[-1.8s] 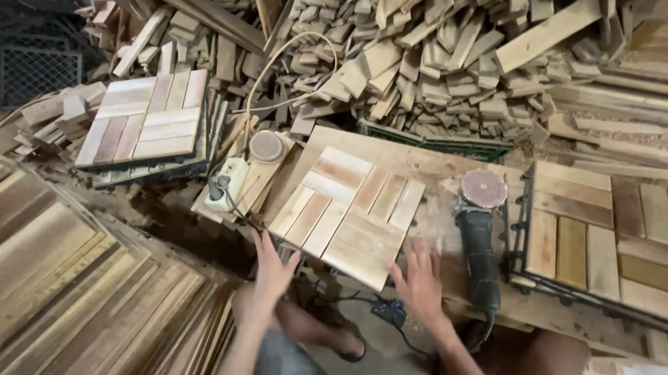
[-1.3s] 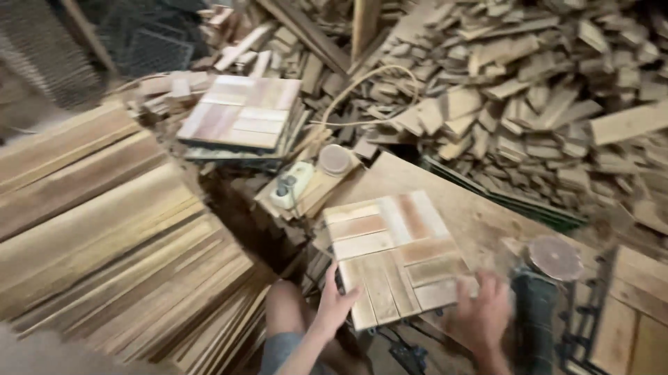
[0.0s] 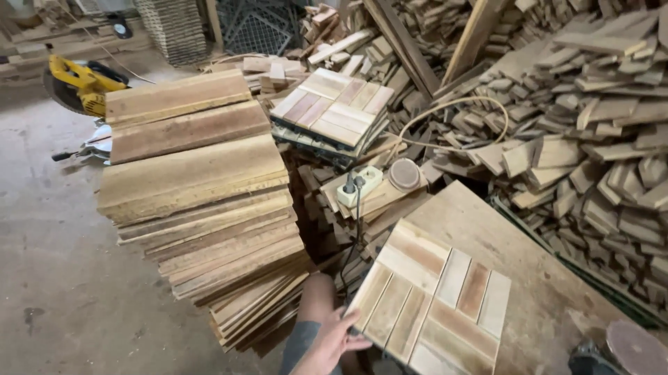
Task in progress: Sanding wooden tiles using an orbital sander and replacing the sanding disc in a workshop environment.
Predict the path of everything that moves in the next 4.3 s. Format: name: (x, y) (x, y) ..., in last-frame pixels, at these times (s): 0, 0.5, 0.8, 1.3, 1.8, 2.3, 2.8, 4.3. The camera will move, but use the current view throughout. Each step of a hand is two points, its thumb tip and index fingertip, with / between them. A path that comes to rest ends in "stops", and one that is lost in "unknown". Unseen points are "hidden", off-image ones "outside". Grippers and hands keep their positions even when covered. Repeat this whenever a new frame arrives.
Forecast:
pale wooden deck tile: (433, 302) (409, 293) (404, 258) (390, 130) (346, 96) (343, 100) (346, 101) hidden
left hand: (359, 310)/(342, 308) (329, 309)/(360, 313) (341, 291)/(349, 287) (337, 124)/(326, 138) (297, 95)/(291, 109) (313, 116)/(313, 118) (323, 115)/(312, 113) (365, 203)/(371, 209)

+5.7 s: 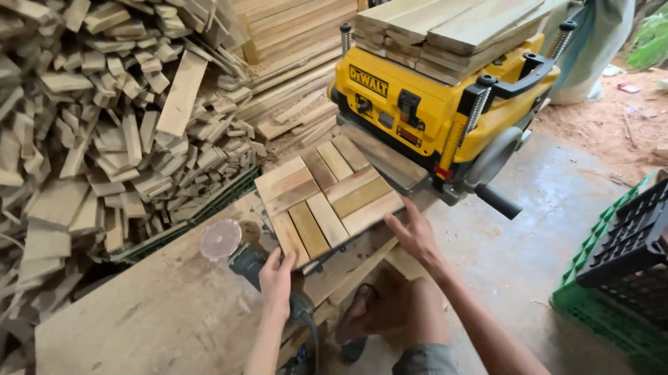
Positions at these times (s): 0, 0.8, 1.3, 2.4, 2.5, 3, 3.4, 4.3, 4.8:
wooden deck tile with an olive-yellow slat: (326, 195) (327, 315) outside (153, 330) (151, 329) (153, 331) (161, 327) (155, 334) (155, 333)
left hand: (292, 252)/(280, 249) outside outside (143, 372)/outside (142, 374)/outside outside (147, 374)/outside (155, 373)/(145, 364) (168, 368)/(145, 358)
right hand: (387, 215)/(402, 197) (425, 328)/(410, 308) (256, 374)/outside outside/(180, 362) outside/(175, 365) (218, 345)/(212, 319) (203, 310)/(210, 309) (172, 336)/(177, 300) (178, 350)/(186, 309)

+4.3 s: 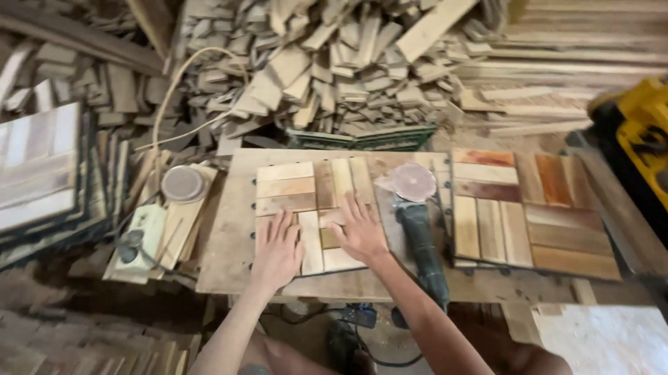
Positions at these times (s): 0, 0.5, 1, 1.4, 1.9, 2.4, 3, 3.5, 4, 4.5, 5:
left hand: (304, 241)/(298, 228) (309, 243)/(298, 224) (313, 230)/(302, 223) (314, 231)/(302, 226) (312, 242)/(303, 220) (312, 255)/(301, 231) (312, 242)/(301, 224) (311, 233)/(299, 217) (298, 227)/(299, 217) (302, 232)/(301, 222) (305, 236)/(301, 223)
right hand: (329, 225)/(343, 199) (327, 238)/(344, 210) (394, 231)/(411, 203) (400, 233)/(431, 207) (401, 234)/(425, 214) (402, 241)/(432, 211) (402, 238)/(431, 211) (402, 240)/(432, 212) (403, 240)/(432, 213) (404, 241)/(432, 213) (401, 239)/(419, 213)

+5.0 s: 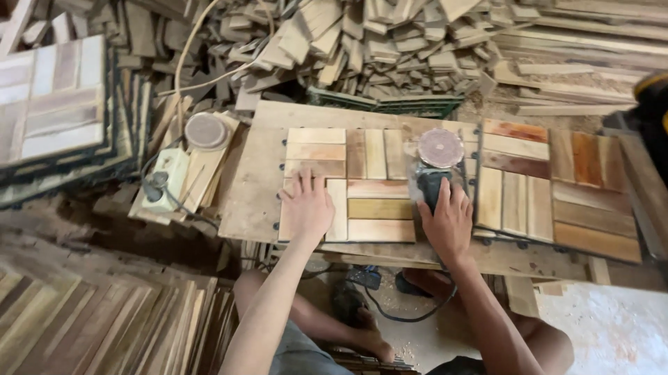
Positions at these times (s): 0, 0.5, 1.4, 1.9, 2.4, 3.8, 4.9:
wooden deck tile with an olive-yellow slat: (347, 180) (344, 177) (347, 181) (330, 187) (313, 172) (320, 171) (320, 178)
left hand: (326, 192)/(322, 180) (325, 190)/(321, 179) (308, 204)/(298, 181) (316, 215)/(318, 185) (306, 177)/(288, 169) (312, 187)/(308, 162) (312, 189)/(302, 167)
right hand: (422, 203)/(443, 179) (337, 212)/(339, 178) (378, 190)/(386, 168) (324, 235)/(333, 212) (309, 193)/(306, 176) (367, 179)/(382, 162) (311, 169)/(313, 145)

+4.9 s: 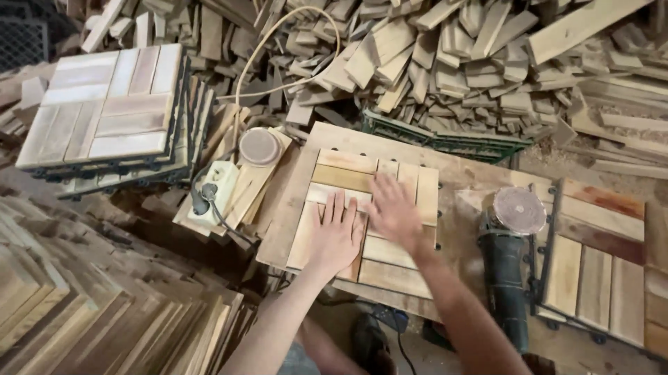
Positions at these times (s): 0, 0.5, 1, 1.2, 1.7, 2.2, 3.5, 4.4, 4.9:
left hand: (361, 227)/(354, 202) (368, 221)/(358, 195) (367, 219)/(351, 195) (369, 227)/(346, 197) (370, 227)/(352, 196) (383, 225)/(398, 195) (312, 231)/(309, 214) (372, 246)/(359, 219) (371, 246)/(356, 219)
right hand: (363, 204)/(368, 178) (385, 172)/(385, 170) (371, 173)/(349, 153) (364, 164)/(362, 148) (415, 173)/(421, 160) (390, 211)/(400, 188) (388, 206)/(397, 186) (383, 271)/(388, 240) (484, 268)/(531, 239)

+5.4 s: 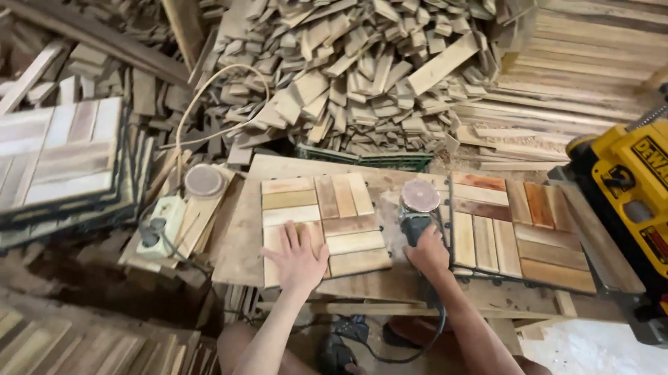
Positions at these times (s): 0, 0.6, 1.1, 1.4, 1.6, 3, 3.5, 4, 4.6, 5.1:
worn round sanding disc: (421, 195) (421, 195) (421, 195) (421, 195) (421, 195) (412, 217) (412, 210) (389, 208) (231, 204) (216, 205)
left hand: (327, 247)/(306, 229) (323, 253)/(304, 235) (322, 257)/(309, 235) (378, 268)/(375, 246) (400, 269)/(396, 246) (412, 218)/(394, 207) (410, 218)/(400, 200) (376, 205)/(373, 201) (227, 209)/(225, 213) (215, 214)/(214, 216)
right hand: (405, 247)/(430, 233) (405, 263)/(433, 238) (403, 263)/(431, 240) (401, 264)/(430, 239) (399, 264)/(428, 241) (418, 215)/(426, 205) (425, 206)/(425, 210) (406, 198)/(407, 198) (270, 203)/(268, 198) (209, 192)/(208, 175)

